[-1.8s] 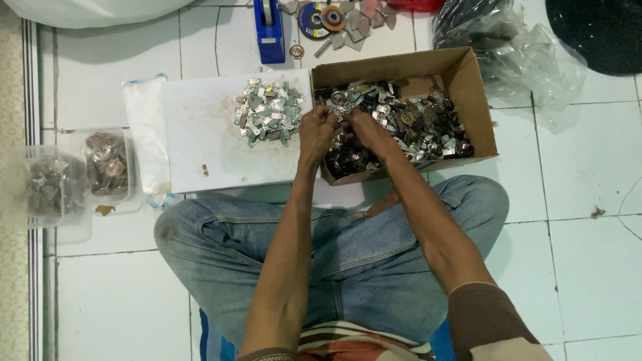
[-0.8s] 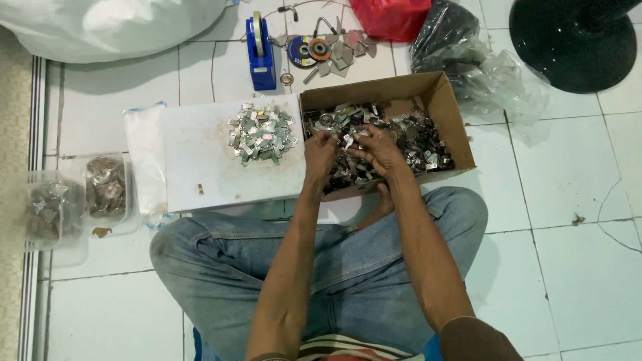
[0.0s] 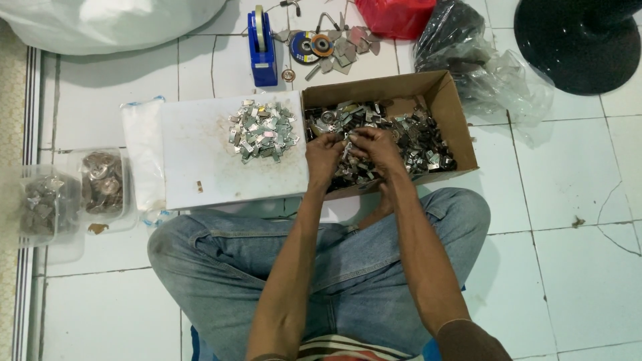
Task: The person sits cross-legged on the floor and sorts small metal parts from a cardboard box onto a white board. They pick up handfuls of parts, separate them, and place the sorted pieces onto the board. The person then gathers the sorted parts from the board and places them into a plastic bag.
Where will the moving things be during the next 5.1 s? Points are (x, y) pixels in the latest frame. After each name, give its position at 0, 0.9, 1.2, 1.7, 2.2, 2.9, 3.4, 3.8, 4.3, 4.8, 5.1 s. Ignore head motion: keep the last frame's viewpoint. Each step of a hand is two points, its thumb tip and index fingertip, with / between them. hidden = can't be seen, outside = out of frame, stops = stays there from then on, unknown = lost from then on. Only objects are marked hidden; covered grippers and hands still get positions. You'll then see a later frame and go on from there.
handful of small metal parts: (348, 142) (347, 139) (346, 141) (345, 138) (331, 142) (254, 134) hidden hidden hidden hidden hidden
left hand: (347, 142)/(343, 136) (349, 140)/(341, 135) (349, 144)/(343, 138) (334, 126)/(337, 128) (306, 122)/(336, 127) (209, 114)/(244, 112) (326, 138)/(328, 128) (329, 164)/(331, 146) (327, 156)/(329, 152) (334, 164)/(335, 164) (339, 157)/(338, 150)
right hand: (350, 139)/(352, 132) (362, 124)/(364, 124) (362, 125)/(363, 125) (359, 123)/(358, 126) (344, 132)/(342, 128) (278, 124)/(271, 116) (339, 151)/(335, 141) (365, 143)/(368, 145) (356, 146)/(358, 138) (350, 147)/(351, 147) (351, 150)/(353, 140)

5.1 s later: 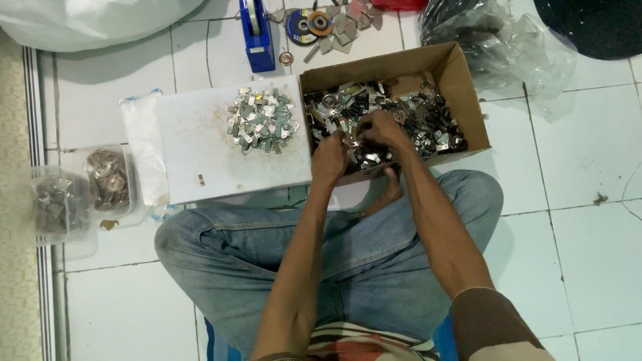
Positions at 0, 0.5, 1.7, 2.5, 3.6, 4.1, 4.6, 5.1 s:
handful of small metal parts: hidden (349, 132) (342, 126) (334, 127) (336, 128) (335, 129) (337, 127) (332, 120)
left hand: (345, 148)/(344, 141) (353, 137)/(347, 124) (339, 125)/(340, 119) (332, 127)/(335, 121) stops
right hand: (358, 139)/(359, 128) (353, 125)/(352, 121) (371, 134)/(363, 120) (357, 127)/(357, 123) (352, 137)/(353, 127) (351, 160)/(348, 148) (351, 123)/(351, 120) (341, 110)/(341, 111)

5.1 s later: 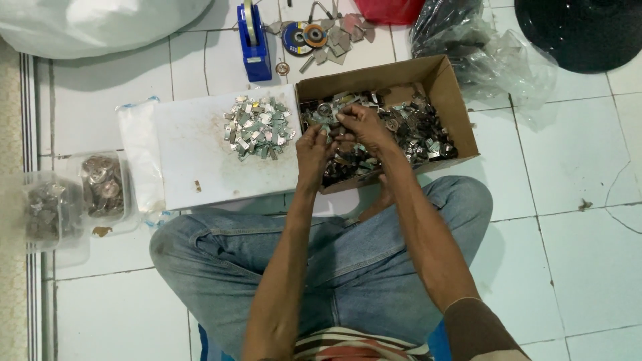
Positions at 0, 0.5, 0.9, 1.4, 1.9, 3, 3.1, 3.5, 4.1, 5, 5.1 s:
handful of small metal parts: (327, 125) (266, 122) hidden hidden hidden hidden hidden hidden hidden hidden hidden
handful of small metal parts: hidden hidden hidden hidden hidden hidden hidden (339, 134) (344, 136) (262, 133) hidden
left hand: (325, 131)/(330, 123) (255, 121)/(254, 108) (307, 132)/(306, 123) (343, 165)/(341, 155) (342, 167)/(339, 157) (338, 164)/(338, 157) (340, 163)/(338, 155) (346, 134)/(341, 132) (340, 135)/(340, 132) (250, 142)/(246, 128) (253, 152)/(250, 137)
right hand: (336, 115)/(336, 117) (276, 120)/(271, 118) (364, 139)/(361, 133) (356, 137)/(352, 130) (371, 136)/(373, 135) (356, 144)/(360, 144) (355, 144)/(355, 140) (341, 137)/(340, 132) (342, 135)/(342, 130) (279, 130)/(268, 118) (286, 137)/(276, 129)

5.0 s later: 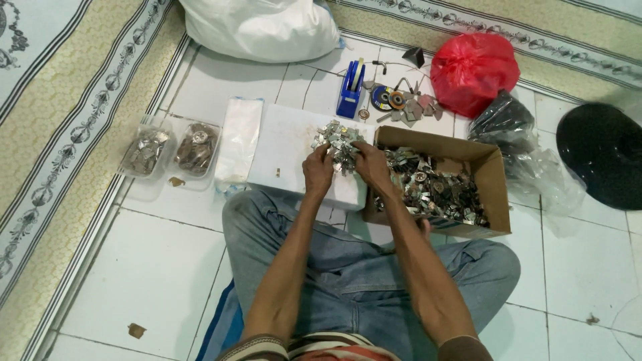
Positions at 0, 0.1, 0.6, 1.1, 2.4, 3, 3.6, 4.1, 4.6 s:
left hand: (330, 156)/(330, 144) (330, 163)/(332, 152) (336, 181)/(334, 167) (337, 178)/(337, 163) (331, 183)/(334, 167) (331, 186)/(334, 169) (264, 189)/(263, 185) (247, 193)/(247, 185) (244, 197)/(238, 199)
right hand: (356, 154)/(350, 143) (358, 162)/(351, 154) (355, 175)/(352, 169) (361, 181)/(352, 162) (356, 187)/(347, 166) (355, 181)/(346, 166) (318, 180)/(315, 176) (234, 176)/(237, 173) (242, 172)/(231, 169)

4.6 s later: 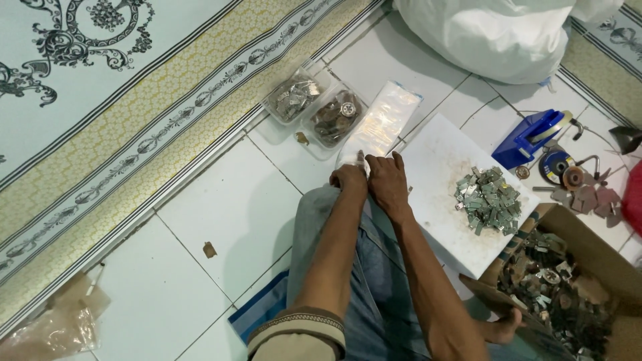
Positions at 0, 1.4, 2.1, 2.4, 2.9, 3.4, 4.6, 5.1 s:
clear plastic bag: hidden hidden (369, 159) (378, 157) (378, 158) (419, 174) (504, 202) (486, 216)
left hand: (360, 190)/(352, 188) (355, 155)/(353, 159) (375, 171)/(367, 151) (369, 145)/(370, 148) (358, 155)/(361, 155) (341, 163)/(342, 164) (499, 221)/(500, 214) (477, 206)/(473, 187)
right hand: (376, 169)/(367, 159) (379, 157)/(377, 146) (378, 153)/(381, 152) (387, 154)/(382, 159) (394, 150)/(391, 153) (467, 154)/(458, 159) (500, 262)/(496, 255) (501, 254)/(498, 243)

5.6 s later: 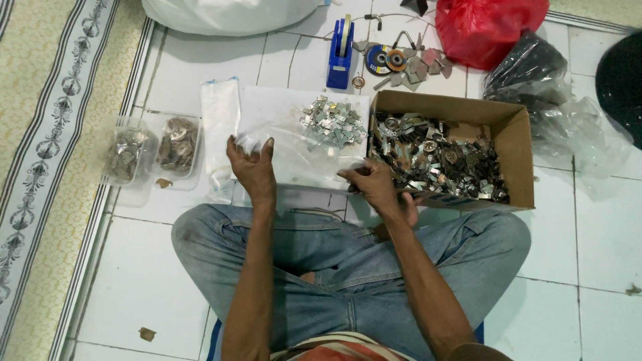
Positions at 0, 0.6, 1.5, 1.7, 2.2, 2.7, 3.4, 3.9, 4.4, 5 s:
clear plastic bag: (299, 155) (297, 158) (264, 165) (261, 153) (289, 143) (282, 137) (279, 143) (285, 151) (272, 159) (287, 168)
left hand: (271, 138)/(230, 135) (311, 178)/(311, 174) (289, 170)/(288, 165) (276, 157)/(275, 150) (288, 152)/(277, 132) (275, 124)/(277, 125) (259, 132)/(264, 134) (269, 140)/(271, 143) (256, 145)/(256, 148) (279, 154)/(278, 156)
right hand: (343, 173)/(349, 173) (329, 181)/(322, 182) (304, 179)/(300, 164) (309, 165)/(302, 154) (304, 135)/(303, 126) (286, 151)/(281, 139) (299, 149)/(287, 153) (300, 143)/(289, 152) (350, 141)/(351, 130) (337, 149)/(343, 138)

